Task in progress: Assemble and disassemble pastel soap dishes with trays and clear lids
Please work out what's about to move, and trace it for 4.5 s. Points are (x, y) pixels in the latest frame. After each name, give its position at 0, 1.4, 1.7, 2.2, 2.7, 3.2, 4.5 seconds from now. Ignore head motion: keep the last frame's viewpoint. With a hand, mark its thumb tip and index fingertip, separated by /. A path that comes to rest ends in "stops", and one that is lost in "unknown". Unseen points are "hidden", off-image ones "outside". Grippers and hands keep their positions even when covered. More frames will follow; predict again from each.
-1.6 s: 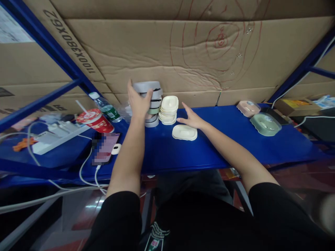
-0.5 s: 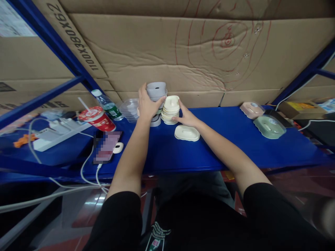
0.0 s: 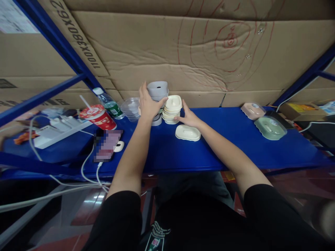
cream tray: (188, 132) (194, 119) (199, 104) (180, 95) (175, 99) stops
pink soap dish: (253, 111) (253, 111) (253, 111) (253, 111) (253, 111) (253, 111) (233, 115)
clear plastic lid: (254, 109) (254, 109) (254, 109) (254, 109) (254, 109) (254, 109) (234, 112)
left hand: (167, 99)/(147, 81) (159, 105)/(145, 95) (159, 105)/(145, 94) (160, 105)/(146, 95) (161, 106)/(147, 95) (162, 106)/(148, 96) (191, 133)/(191, 128)
right hand: (172, 119)/(182, 98) (201, 126)/(201, 122) (200, 111)/(203, 109) (177, 104)/(182, 101) (171, 107)/(179, 98) (172, 108)/(182, 95) (227, 111)/(240, 101)

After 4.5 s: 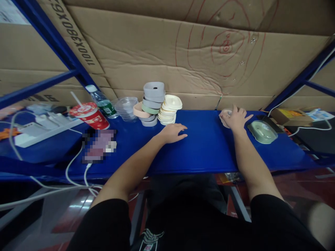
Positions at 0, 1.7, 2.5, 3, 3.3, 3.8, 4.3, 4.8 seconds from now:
pink soap dish: (228, 118) (190, 135) (191, 132) (191, 128) (177, 105) (148, 82) (152, 84) (151, 84)
clear plastic lid: (228, 115) (106, 95) (127, 102) stops
left hand: (186, 135)/(187, 129) (105, 94)/(107, 89) (187, 144)/(189, 124) (188, 137)/(187, 121) (179, 121)/(163, 92) (159, 84)/(133, 75) (159, 87)/(138, 77) (166, 101)/(158, 91)
right hand: (222, 114)/(234, 105) (192, 144)/(188, 122) (193, 143)/(187, 124) (193, 140)/(189, 120) (198, 131)/(200, 107) (196, 129)/(197, 111) (195, 130)/(197, 112) (195, 142)/(190, 122)

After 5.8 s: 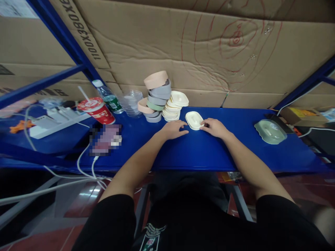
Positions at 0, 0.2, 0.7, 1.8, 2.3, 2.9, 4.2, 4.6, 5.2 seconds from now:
cream tray: (195, 121) (185, 114) stops
green soap dish: (270, 132) (270, 132) (270, 132) (270, 132) (270, 132) (195, 132) (193, 120) (146, 84) (160, 114)
clear plastic lid with sticker: (271, 129) (271, 129) (271, 129) (196, 124) (163, 108) (131, 93) stops
left hand: (187, 132)/(187, 125) (187, 132)/(187, 120) (188, 133)/(187, 123) (190, 128)/(192, 120) unknown
right hand: (200, 129)/(199, 125) (199, 127)/(196, 119) (242, 118)/(253, 115) (203, 129)/(198, 115) (201, 122)/(202, 112) (198, 139)/(195, 119) (198, 136)/(199, 109) (197, 132)/(198, 113) (198, 141)/(192, 125)

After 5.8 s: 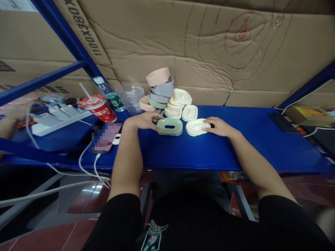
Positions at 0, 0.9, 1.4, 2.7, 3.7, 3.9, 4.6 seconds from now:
green soap dish: (170, 126) (176, 126) (177, 126) (179, 125) (185, 127) (181, 127) (186, 122)
cream tray: (198, 127) (197, 114) (197, 116) (192, 110) (196, 113) (204, 117) (200, 130)
left hand: (162, 131)/(165, 121) (172, 128)/(169, 122) (174, 128)/(172, 122) (176, 128)/(173, 121) (182, 138)/(181, 122) (179, 137)/(176, 125) (182, 134)/(182, 115)
right hand: (203, 131)/(201, 123) (205, 120)/(208, 108) (199, 127)/(205, 127) (200, 128)/(198, 120) (200, 124)/(195, 119) (199, 127)/(198, 124) (205, 131)/(204, 124)

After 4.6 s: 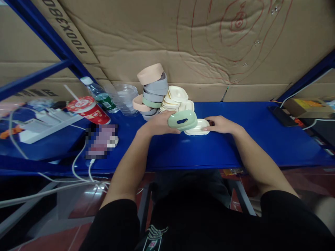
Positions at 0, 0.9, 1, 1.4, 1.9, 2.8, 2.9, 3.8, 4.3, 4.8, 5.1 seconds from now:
green soap dish: (183, 121) (194, 128) stops
clear plastic lid with sticker: (126, 89) (126, 89) (126, 89) (126, 89) (126, 89) (126, 89) (125, 91) (167, 108) (192, 119) (191, 124) (191, 124)
cream tray: (198, 128) (195, 137) (195, 137) (194, 136) (193, 136) hidden hidden hidden hidden hidden hidden
left hand: (179, 133)/(178, 113) (186, 140)/(190, 121) (186, 140)/(190, 120) (187, 139)/(188, 117) (187, 140)/(187, 119) (123, 97)/(113, 88) (125, 98)/(116, 91) unknown
right hand: (203, 129)/(202, 122) (199, 129)/(196, 122) (199, 129)/(196, 121) (198, 126)/(196, 120) (198, 125)/(196, 121) (198, 125)/(195, 121) (198, 125)/(195, 122) (204, 115)/(203, 105) (200, 118)/(206, 127) (198, 124)/(208, 131) (198, 120)/(208, 131)

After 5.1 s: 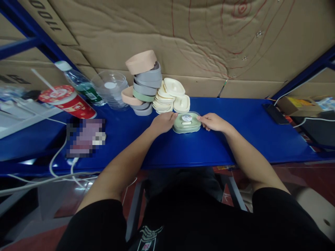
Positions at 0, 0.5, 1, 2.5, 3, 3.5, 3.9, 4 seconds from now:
cream tray: (174, 87) (174, 87) (174, 87) (174, 87) (184, 103) (185, 128) stops
green soap dish: (187, 123) (188, 123) (195, 121) (245, 106) stops
clear plastic lid with sticker: (187, 120) (188, 120) (195, 117) (245, 103) stops
left hand: (178, 114)/(174, 123) (178, 114)/(175, 121) (181, 115)/(177, 120) (182, 121)/(180, 110) (178, 116)/(179, 112) (178, 121)/(174, 124) (152, 77)/(142, 61) (153, 77)/(145, 63)
right hand: (194, 116)/(205, 127) (195, 114)/(206, 126) (199, 127)/(194, 111) (188, 116)/(186, 108) (191, 116)/(193, 100) (205, 106)/(206, 95) (200, 111)/(201, 98) (200, 111)/(201, 98)

